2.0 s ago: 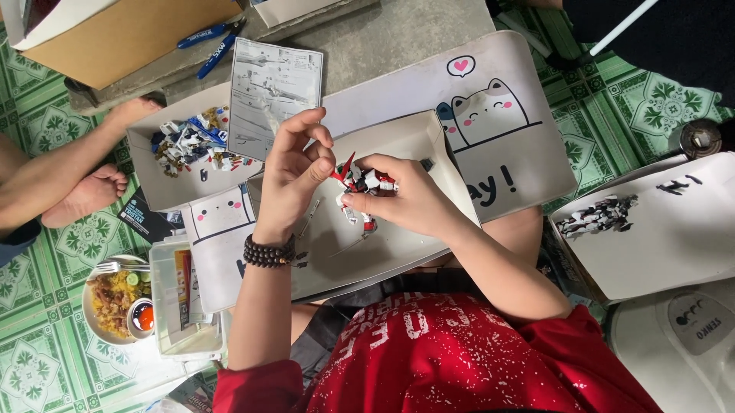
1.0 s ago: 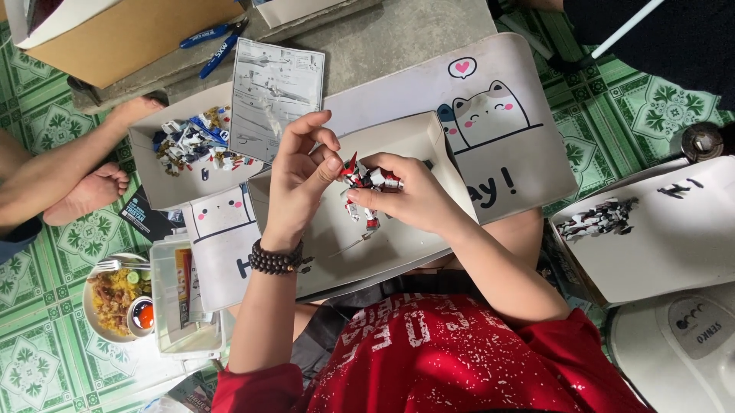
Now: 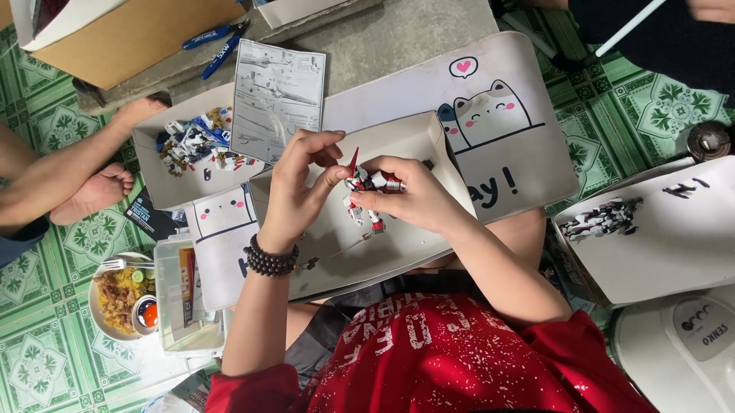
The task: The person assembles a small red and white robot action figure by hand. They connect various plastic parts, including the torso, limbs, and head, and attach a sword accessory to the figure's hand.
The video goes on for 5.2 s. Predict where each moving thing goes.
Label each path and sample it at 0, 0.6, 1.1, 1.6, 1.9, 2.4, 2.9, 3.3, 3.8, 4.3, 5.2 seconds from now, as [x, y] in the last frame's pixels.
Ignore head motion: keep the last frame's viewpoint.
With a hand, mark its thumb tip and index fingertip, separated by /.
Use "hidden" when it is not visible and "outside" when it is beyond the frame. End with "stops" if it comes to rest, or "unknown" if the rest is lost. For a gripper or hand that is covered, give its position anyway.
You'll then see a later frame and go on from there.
red and white robot figure: [366, 193] [368, 188] [373, 177] [406, 151] [397, 160] [384, 163] [378, 170] [378, 180] [375, 191] [378, 193] [375, 200]
miniature sword with gold hilt: [354, 243] [354, 243] [354, 243] [354, 243] [351, 227] [345, 193] [359, 190] [346, 196] [350, 192] stops
left hand: [351, 168]/[341, 131] [302, 157]/[304, 132] [322, 227]/[318, 211] [355, 247]/[346, 227] [363, 245]/[353, 236] [347, 205]/[344, 206] [355, 202]/[354, 205] [355, 195]/[349, 193] [346, 196]/[350, 168] [347, 201]/[351, 171] [345, 200]/[345, 170]
right hand: [356, 199]/[354, 180] [367, 174]/[364, 167] [378, 143]/[372, 140] [421, 118]/[408, 111] [407, 130]/[396, 123] [392, 152]/[392, 135] [385, 169]/[388, 141] [381, 189]/[378, 152] [389, 187]/[377, 162] [387, 181]/[374, 162] [382, 178]/[368, 172]

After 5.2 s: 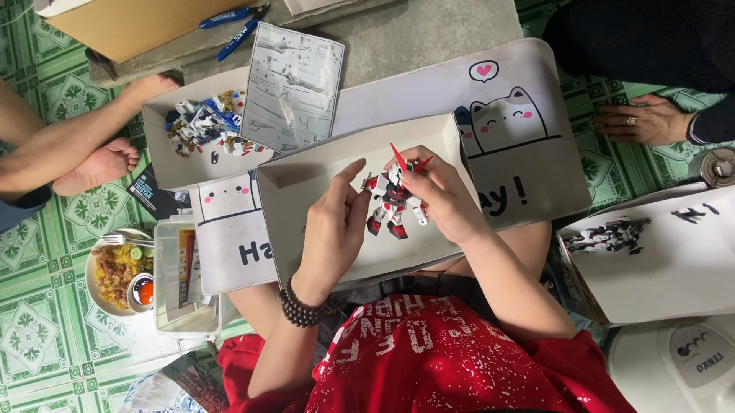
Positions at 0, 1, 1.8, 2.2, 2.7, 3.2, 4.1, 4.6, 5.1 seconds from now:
red and white robot figure: [392, 196] [379, 173] [378, 173] [375, 175] [365, 180] [347, 184] [345, 193] [350, 198] [346, 200]
miniature sword with gold hilt: [366, 181] [353, 190] [332, 179] [329, 175] [308, 180] [290, 189] [293, 199] [294, 188] [294, 197]
small black and red shield accessory: hidden hidden hidden hidden hidden hidden [397, 189] [392, 202] [401, 210]
left hand: [361, 193]/[364, 163] [366, 197]/[357, 176] [349, 186]/[354, 201] [359, 195]/[350, 174] [347, 186]/[345, 174] [328, 191]/[326, 180] [321, 198]/[321, 183] [324, 196]/[330, 185] [319, 199]/[324, 188]
right hand: [401, 174]/[387, 167] [381, 158]/[375, 138] [391, 164]/[373, 136] [387, 165]/[377, 138] [413, 149]/[397, 139] [438, 168]/[429, 168] [396, 202]/[390, 183] [391, 221]/[388, 193] [397, 206]/[385, 198]

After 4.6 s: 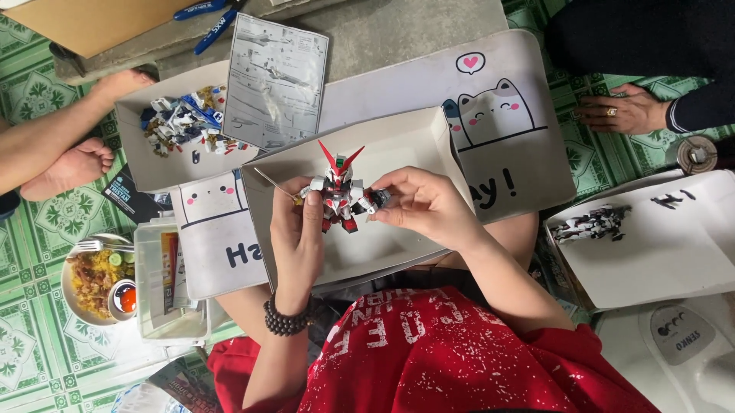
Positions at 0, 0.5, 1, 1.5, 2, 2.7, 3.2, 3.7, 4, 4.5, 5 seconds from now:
red and white robot figure: [338, 196] [333, 198] [347, 203] [352, 208] [351, 207] [359, 200] [358, 199] [355, 198] [356, 198] [358, 198] [361, 213]
miniature sword with gold hilt: [279, 187] [280, 197] [291, 212] [291, 220] [289, 217] [302, 217] [294, 192] [295, 183] [295, 182] [318, 217] [337, 244]
small black and red shield accessory: [380, 198] [389, 207] [385, 219] [394, 222] [388, 220] [399, 198] [399, 199] [396, 198] [397, 197] [397, 213] [401, 222]
left hand: [311, 195]/[316, 183] [306, 198]/[310, 187] [344, 210]/[322, 183] [348, 216]/[340, 188] [352, 219]/[339, 185] [339, 217]/[335, 179] [331, 208]/[326, 204] [322, 203]/[327, 203] [324, 204]/[325, 206] [338, 211]/[323, 213] [341, 242]/[331, 192]
right hand: [380, 218]/[375, 189] [385, 203]/[373, 195] [375, 212]/[368, 212] [386, 212]/[379, 215] [377, 218]/[372, 213] [385, 206]/[378, 200] [386, 206]/[379, 204] [385, 205]/[378, 202] [385, 206]/[378, 201] [389, 203]/[382, 201] [392, 211]/[382, 212]

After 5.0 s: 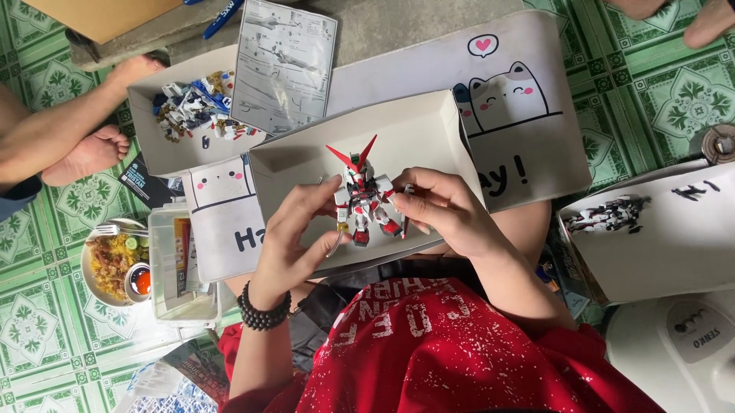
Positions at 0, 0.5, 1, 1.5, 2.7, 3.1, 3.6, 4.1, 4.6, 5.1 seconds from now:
miniature sword with gold hilt: [341, 232] [349, 240] [341, 247] [348, 254] [338, 242] [333, 242] [336, 241] [329, 235] [329, 239] [332, 196]
left hand: [344, 230]/[335, 179] [354, 236]/[344, 200] [352, 237]/[343, 202] [353, 240]/[340, 220] [358, 230]/[343, 196] [357, 231]/[341, 195] [360, 235]/[343, 199] [355, 232]/[338, 192] [356, 232]/[339, 195] [332, 220]/[321, 193]

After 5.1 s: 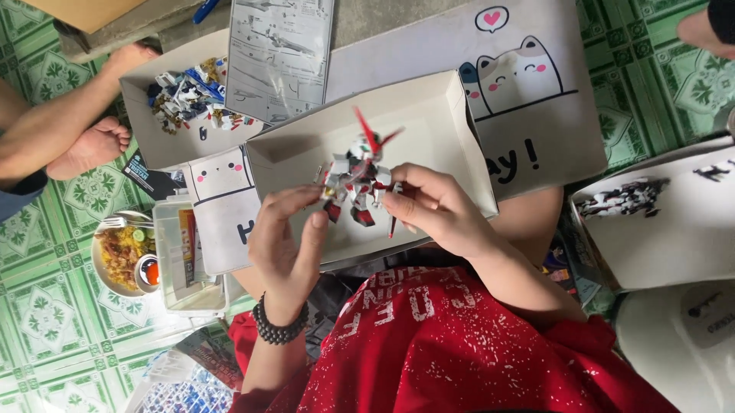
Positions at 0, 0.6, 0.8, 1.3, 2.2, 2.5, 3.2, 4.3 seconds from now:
red and white robot figure: [356, 181] [371, 212] [359, 221] [358, 225] [357, 230] [374, 214] [368, 201] [362, 203]
miniature sword with gold hilt: [325, 193] [394, 270] [381, 279] [387, 296] [368, 316] [372, 301] hidden hidden
small black and red shield accessory: [394, 208] [356, 201] [346, 208] [345, 217] [347, 217] [360, 202] [381, 183] [379, 213]
left hand: [326, 218]/[314, 190] [341, 232]/[340, 237] [339, 243]/[331, 251] [355, 262]/[343, 268] [352, 262]/[341, 266] [362, 251]/[354, 251] [344, 226]/[319, 232] [374, 228]/[369, 205]
right hand: [387, 200]/[380, 202] [409, 199]/[392, 200] [445, 208]/[440, 196] [381, 237]/[364, 220] [384, 230]/[369, 223] [385, 220]/[374, 213] [385, 225]/[387, 194] [407, 201]/[388, 184]

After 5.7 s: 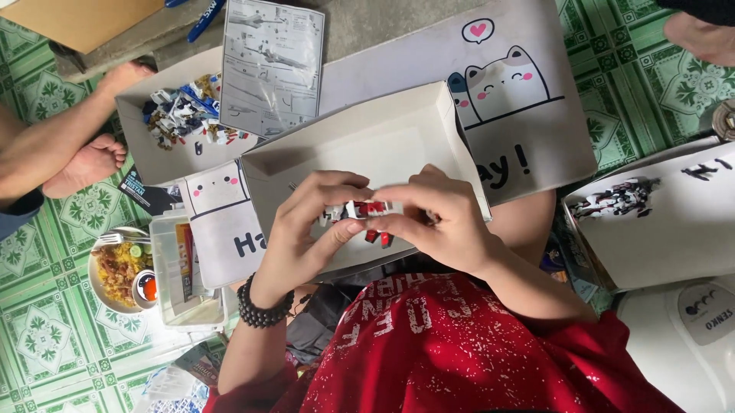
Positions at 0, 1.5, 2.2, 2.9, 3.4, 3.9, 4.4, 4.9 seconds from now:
red and white robot figure: [361, 216] [350, 216] [345, 200] [345, 190] [344, 194] [349, 194] stops
small black and red shield accessory: [370, 209] [360, 206] [354, 179] [355, 167] [354, 175] [357, 171] [357, 174] [356, 178]
left hand: [364, 219]/[368, 192] [365, 218]/[358, 200] [360, 198]/[351, 181] [359, 185]/[353, 172] [363, 190]/[358, 177] [363, 187]/[358, 174] [360, 187]/[352, 168] [357, 193]/[346, 166]
right hand: [378, 217]/[375, 191] [383, 199]/[366, 175] [372, 179]/[358, 171] [379, 164]/[353, 157] [380, 170]/[348, 164] [376, 180]/[346, 159] [369, 188]/[348, 160] [364, 189]/[348, 165]

